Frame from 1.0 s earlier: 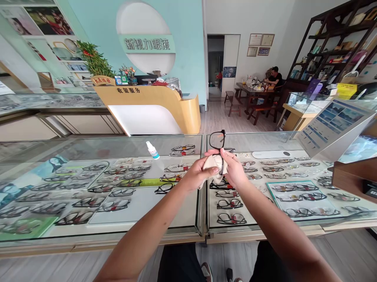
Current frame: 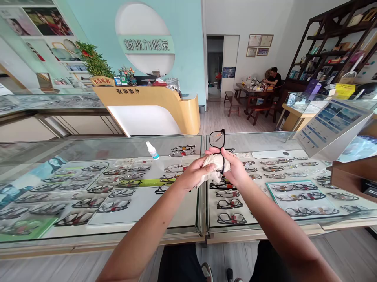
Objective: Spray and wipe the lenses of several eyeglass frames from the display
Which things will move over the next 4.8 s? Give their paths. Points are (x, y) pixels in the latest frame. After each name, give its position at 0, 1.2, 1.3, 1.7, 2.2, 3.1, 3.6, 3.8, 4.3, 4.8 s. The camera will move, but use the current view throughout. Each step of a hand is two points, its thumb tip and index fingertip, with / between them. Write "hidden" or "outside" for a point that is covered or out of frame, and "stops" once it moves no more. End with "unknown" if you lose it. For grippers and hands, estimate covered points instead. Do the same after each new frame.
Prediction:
black-framed eyeglasses: (218, 151) (222, 145) (220, 148) (207, 154) (206, 155) (208, 154) (206, 155) (206, 157) stops
white cleaning cloth: (213, 165) (204, 159) (201, 157) (203, 155) (200, 159) stops
left hand: (217, 164)/(221, 159) (198, 145)/(204, 150) (195, 143)/(203, 148) (197, 144)/(205, 150) (201, 147)/(205, 153) (211, 157)/(207, 162) (211, 156)/(206, 159) (206, 151)/(205, 157) (205, 158)/(206, 153) (210, 156)/(206, 158)
right hand: (221, 147)/(209, 150) (225, 144)/(216, 150) (223, 145)/(214, 154) (208, 158)/(200, 168) (206, 163)/(200, 175) (209, 159)/(205, 174) (207, 162)/(203, 177) (205, 164)/(202, 179) (212, 158)/(207, 174) (207, 162)/(205, 179)

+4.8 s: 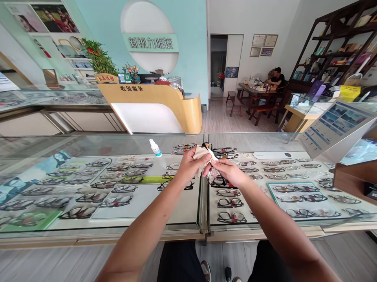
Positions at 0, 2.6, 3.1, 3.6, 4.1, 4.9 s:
black-framed eyeglasses: (209, 157) (226, 150) (231, 149) (241, 152) (234, 139) (209, 93)
white cleaning cloth: (203, 155) (130, 169) (139, 166) stops
left hand: (213, 155)/(208, 157) (156, 155)/(147, 153) (206, 143)/(203, 121) (232, 153)/(240, 129) (221, 142)/(220, 113) (205, 108)/(173, 79)
right hand: (210, 160)/(207, 176) (229, 149)/(221, 156) (236, 148)/(229, 159) (245, 150)/(240, 162) (253, 134)/(250, 138) (230, 123)/(245, 84)

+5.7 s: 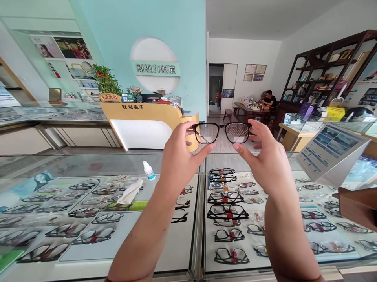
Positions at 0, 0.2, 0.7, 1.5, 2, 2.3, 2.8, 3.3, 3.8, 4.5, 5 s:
black-framed eyeglasses: (221, 132) (222, 133) (223, 133) (221, 126) (220, 125) (223, 126) (223, 127) (215, 123) (215, 124) (224, 127) (216, 124)
left hand: (213, 144)/(197, 124) (214, 145)/(197, 125) (213, 145)/(199, 123) (217, 139)/(191, 107) (216, 137)/(186, 106) (216, 139)/(184, 109) (216, 138)/(186, 108) (210, 136)/(182, 102) (210, 145)/(182, 105) (218, 144)/(183, 113) (210, 141)/(184, 105)
right hand: (235, 143)/(247, 120) (235, 144)/(247, 123) (236, 144)/(247, 124) (241, 144)/(250, 117) (247, 136)/(249, 110) (258, 122)/(245, 110) (256, 122)/(242, 113) (255, 126)/(244, 113) (255, 124)/(246, 114) (254, 119)/(241, 114) (254, 123)/(244, 115)

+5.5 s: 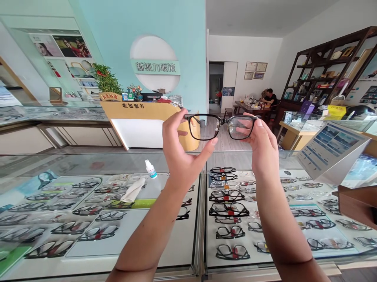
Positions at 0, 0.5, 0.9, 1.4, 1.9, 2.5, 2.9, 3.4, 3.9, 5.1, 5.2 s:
black-framed eyeglasses: (223, 126) (218, 126) (220, 133) (211, 170) (214, 172) (217, 178) (217, 179) (215, 180) (215, 171) (182, 185) (182, 185)
left hand: (219, 143)/(186, 110) (214, 140)/(186, 110) (215, 141)/(191, 114) (208, 171)/(191, 154) (212, 176)/(195, 159) (218, 182)/(211, 162) (217, 181)/(211, 162) (216, 183)/(210, 162) (214, 176)/(214, 179) (181, 177)/(183, 176) (182, 178)/(183, 177)
right hand: (257, 120)/(242, 115) (255, 121)/(242, 118) (258, 125)/(242, 125) (235, 162)/(225, 158) (235, 167)/(223, 164) (223, 175)/(221, 178) (224, 176)/(222, 180) (221, 179)/(219, 182) (222, 172)/(219, 174) (217, 176)/(216, 180) (217, 177)/(216, 180)

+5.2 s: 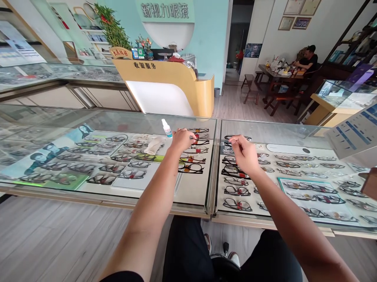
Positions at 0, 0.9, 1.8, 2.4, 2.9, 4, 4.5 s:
thin-framed eyeglasses with red tag: (197, 136) (199, 135) (257, 125) (268, 120) (265, 122) (271, 122) (255, 124)
left hand: (194, 140)/(195, 140) (197, 139)/(197, 146) (221, 144)/(232, 134) (223, 137)/(220, 136) (226, 137)/(225, 137) (225, 135)/(223, 136) (223, 133)/(218, 135)
right hand: (231, 140)/(229, 144) (231, 143)/(227, 145) (227, 141)/(230, 142) (228, 139)/(228, 143) (230, 140)/(228, 143) (226, 141)/(229, 144) (237, 134)/(238, 137)

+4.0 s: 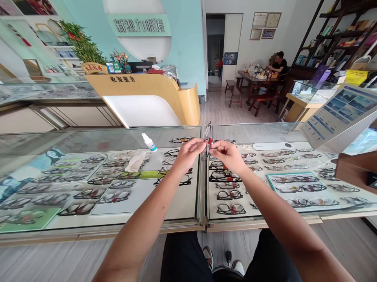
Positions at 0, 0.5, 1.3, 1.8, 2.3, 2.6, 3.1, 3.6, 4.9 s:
thin-framed eyeglasses with red tag: (209, 141) (208, 138) (216, 142) (203, 135) (201, 135) (211, 141) (214, 143) (215, 143) (225, 134)
left hand: (207, 143)/(206, 144) (204, 141)/(201, 144) (212, 148)/(210, 149) (202, 139)/(199, 142) (200, 138)/(197, 140) (208, 145)/(207, 146) (211, 148)/(208, 146) (212, 150)/(204, 149) (151, 138)/(135, 135)
right hand: (208, 150)/(212, 151) (218, 140)/(221, 143) (214, 145)/(222, 131) (224, 147)/(221, 133) (222, 145)/(216, 146) (217, 144)/(214, 149) (211, 147)/(210, 149) (210, 149)/(207, 150) (218, 142)/(218, 147)

